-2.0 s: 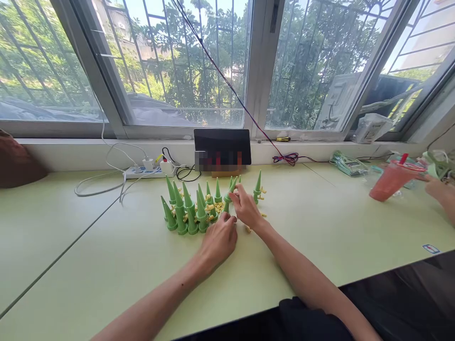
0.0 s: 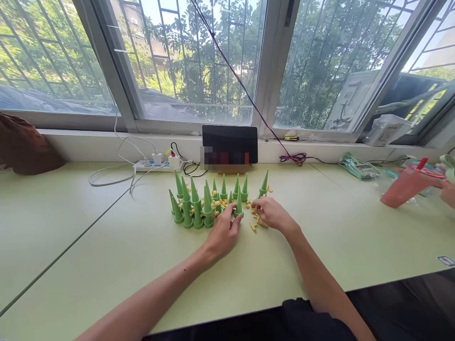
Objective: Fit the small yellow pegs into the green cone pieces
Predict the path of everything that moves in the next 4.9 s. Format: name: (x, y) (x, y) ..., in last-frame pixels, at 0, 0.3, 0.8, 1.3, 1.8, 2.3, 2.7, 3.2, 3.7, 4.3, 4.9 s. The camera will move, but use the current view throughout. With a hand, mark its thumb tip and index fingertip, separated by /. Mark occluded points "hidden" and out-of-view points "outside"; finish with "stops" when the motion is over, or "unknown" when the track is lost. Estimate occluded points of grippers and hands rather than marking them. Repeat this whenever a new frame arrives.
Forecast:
small yellow peg: (253, 227) (253, 227) (252, 226) (245, 206) (243, 205) (242, 206) (245, 207) (244, 207) (243, 206) stops
left hand: (242, 215)/(240, 207) (242, 215)/(241, 207) (243, 215)/(242, 209) (241, 214)/(240, 208) (241, 210)/(241, 206) (246, 215)/(245, 210) (247, 216)/(246, 216) (244, 213)/(245, 208) (243, 211)/(244, 207) (242, 209)/(240, 208) (241, 210)/(238, 208)
right hand: (258, 210)/(252, 211) (250, 214)/(252, 217) (253, 225)/(258, 226) (247, 205)/(249, 209) (243, 203)/(246, 208) stops

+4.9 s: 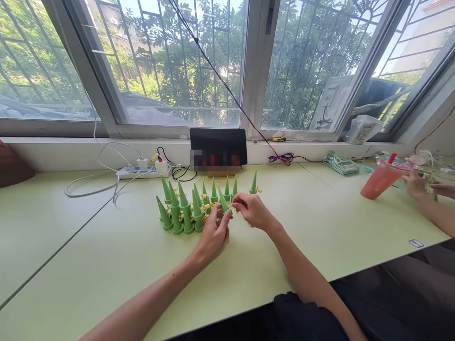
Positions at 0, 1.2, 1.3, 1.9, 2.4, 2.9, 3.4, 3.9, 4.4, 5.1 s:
right hand: (234, 204)/(234, 209) (235, 203)/(236, 208) (235, 203)/(236, 209) (233, 204)/(236, 211) (232, 205)/(236, 212) (232, 205)/(237, 212) (232, 205)/(236, 212) (233, 205)/(235, 211) (235, 208)/(238, 213) (234, 202)/(244, 213)

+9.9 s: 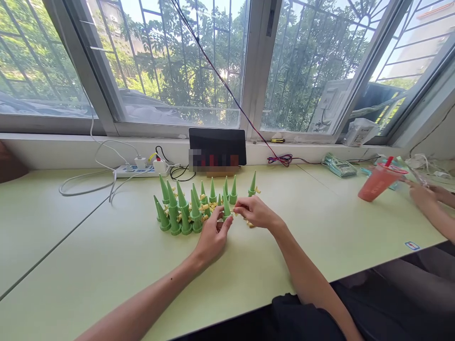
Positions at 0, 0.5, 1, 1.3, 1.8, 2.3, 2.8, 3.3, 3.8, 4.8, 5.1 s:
right hand: (235, 209)/(241, 214) (235, 205)/(244, 216) (232, 205)/(240, 214) (231, 209)/(237, 214) (233, 204)/(247, 214) (236, 206)/(245, 217) (233, 204)/(245, 213) (235, 210)/(241, 214) (235, 207)/(245, 214) (233, 208)/(233, 209) (233, 208)/(232, 206)

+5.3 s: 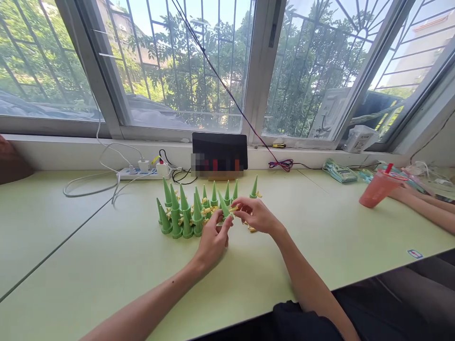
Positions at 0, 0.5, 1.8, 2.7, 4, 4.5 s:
left hand: (233, 217)/(230, 217) (231, 215)/(229, 222) (229, 215)/(227, 220) (229, 215)/(227, 226) (235, 222)/(235, 214) (232, 218)/(229, 214)
right hand: (235, 213)/(231, 210) (235, 216)/(231, 212) (233, 216)/(231, 212) (233, 217)/(234, 217) (238, 207)/(247, 217) (235, 209)/(233, 206)

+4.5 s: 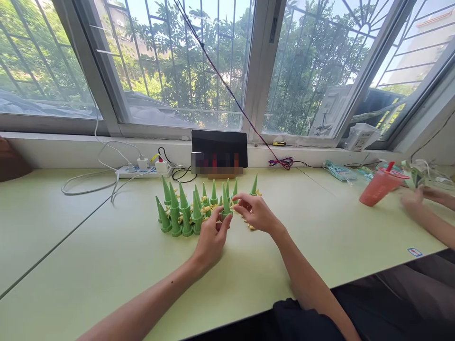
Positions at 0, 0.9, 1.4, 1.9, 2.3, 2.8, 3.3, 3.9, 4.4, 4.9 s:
left hand: (232, 216)/(229, 212) (231, 217)/(230, 212) (230, 216)/(230, 211) (228, 213)/(227, 214) (226, 212)/(225, 224) (230, 216)/(228, 217) (233, 220)/(231, 213) (229, 214)/(227, 214) (231, 216)/(228, 217) (230, 216)/(228, 211)
right hand: (235, 207)/(232, 204) (235, 210)/(237, 215) (235, 206)/(242, 217) (232, 212)/(230, 205) (232, 210)/(230, 207) (233, 206)/(235, 212) (236, 203)/(249, 213) (233, 207)/(230, 201) (233, 207)/(229, 205) (235, 205)/(239, 215)

